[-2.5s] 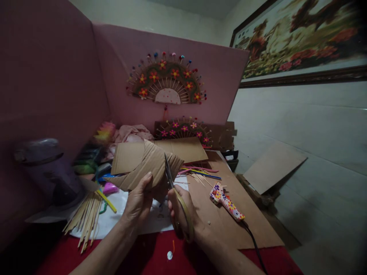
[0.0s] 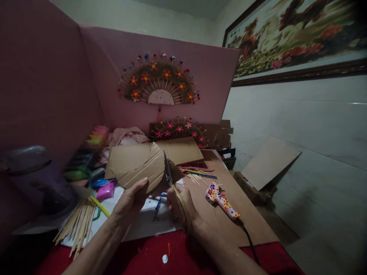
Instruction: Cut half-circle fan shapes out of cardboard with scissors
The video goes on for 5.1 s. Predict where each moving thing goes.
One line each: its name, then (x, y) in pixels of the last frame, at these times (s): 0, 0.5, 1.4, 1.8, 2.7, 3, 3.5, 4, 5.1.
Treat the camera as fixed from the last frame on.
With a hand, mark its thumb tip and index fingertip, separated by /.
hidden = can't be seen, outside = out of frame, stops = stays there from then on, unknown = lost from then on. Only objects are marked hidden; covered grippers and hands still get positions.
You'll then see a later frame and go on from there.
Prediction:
gold-handled scissors: (174, 189) (173, 191) (175, 189) (175, 189) (174, 188) (172, 191) (171, 192) (175, 190) (184, 185)
half-circle cardboard piece: (147, 170) (146, 171) (146, 173) (146, 174) (142, 178) (140, 179) (138, 181) (139, 183) (155, 191)
left hand: (147, 181)/(147, 171) (146, 182)/(147, 176) (144, 182)/(139, 177) (144, 184)/(140, 180) (139, 187)/(136, 181) (137, 187)/(138, 175) (135, 188)/(135, 176) (134, 190)/(137, 173) (154, 195)/(156, 182)
right hand: (168, 187)/(167, 195) (165, 188)/(169, 196) (167, 188)/(169, 194) (166, 189)/(170, 195) (169, 190)/(164, 192) (162, 194)/(168, 200) (161, 194)/(168, 200) unknown

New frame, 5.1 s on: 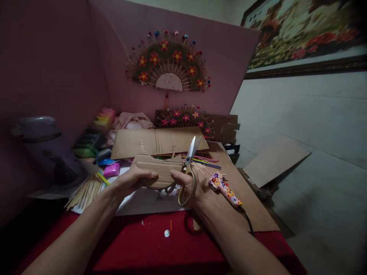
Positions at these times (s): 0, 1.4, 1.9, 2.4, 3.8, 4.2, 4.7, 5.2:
gold-handled scissors: (188, 168) (188, 173) (192, 172) hidden (168, 178) stops
half-circle cardboard piece: (159, 171) (159, 166) (157, 166) (158, 163) (132, 137) stops
left hand: (158, 175)/(160, 163) (164, 167)/(162, 162) (158, 166)/(158, 160) (162, 166)/(157, 160) (135, 142)/(133, 137) stops
right hand: (173, 170)/(171, 165) (172, 171)/(179, 161) (189, 163)/(179, 161) unknown

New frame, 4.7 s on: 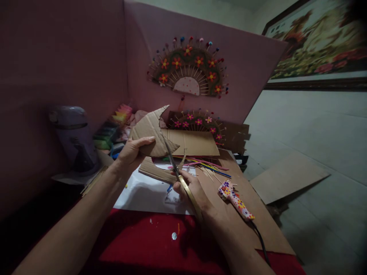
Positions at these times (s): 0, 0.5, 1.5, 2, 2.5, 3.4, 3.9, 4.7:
gold-handled scissors: (180, 178) (180, 178) (172, 179) (172, 180) (175, 180) (175, 181) (178, 182) (181, 180)
half-circle cardboard piece: (150, 134) (150, 135) (146, 131) (146, 132) (149, 135) (152, 139) (157, 144) (165, 150)
left hand: (155, 139)/(150, 136) (156, 140)/(151, 136) (150, 137)/(146, 131) (151, 138)/(147, 133) (154, 141)/(151, 134) (159, 144)/(156, 135) (164, 149)/(163, 140) (170, 155)/(167, 151)
right hand: (173, 184)/(170, 176) (170, 184)/(170, 177) (164, 186)/(163, 180) (161, 187)/(164, 182) (172, 189)/(165, 181) (166, 188)/(166, 183) (170, 185)/(168, 186) (177, 180)/(170, 184)

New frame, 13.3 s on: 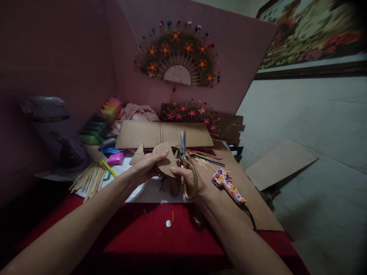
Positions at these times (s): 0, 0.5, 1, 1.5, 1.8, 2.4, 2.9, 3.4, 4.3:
gold-handled scissors: (185, 160) (186, 158) (199, 151) (197, 153) (202, 150) (201, 159) (191, 155) (171, 166) (172, 165)
half-circle cardboard piece: (165, 159) (167, 152) (167, 161) (162, 169) (166, 161) (164, 153) (145, 138) (133, 130) (135, 131)
left hand: (170, 152)/(174, 156) (171, 153)/(170, 156) (169, 162)/(171, 160) (165, 171)/(167, 170) (167, 162)/(168, 159) (176, 154)/(180, 161) (157, 140)/(154, 140) (142, 131)/(141, 129) (146, 132)/(144, 131)
right hand: (172, 167)/(171, 162) (171, 166)/(170, 168) (185, 157)/(186, 149) (180, 162)/(184, 147) (185, 158)/(191, 147) (185, 156)/(194, 151) (185, 156)/(181, 151) (163, 173)/(163, 166) (164, 172)/(165, 168)

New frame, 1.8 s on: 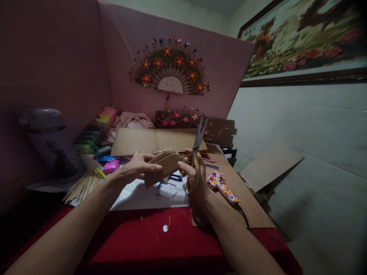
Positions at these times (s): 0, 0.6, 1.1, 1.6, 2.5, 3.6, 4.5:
gold-handled scissors: (196, 154) (196, 163) (185, 160) (167, 171) (168, 170) (169, 171) (169, 173)
half-circle cardboard piece: (162, 167) (160, 159) (141, 145) (129, 138) (131, 139) stops
left hand: (163, 167)/(164, 165) (171, 159)/(175, 165) (153, 147)/(150, 147) (138, 139)/(137, 137) (142, 140)/(140, 138) stops
right hand: (180, 162)/(186, 151) (180, 161)/(188, 156) (179, 160)/(176, 156) (159, 178)/(159, 172) (160, 177)/(161, 173) (162, 177)/(161, 172) (159, 176)/(163, 175)

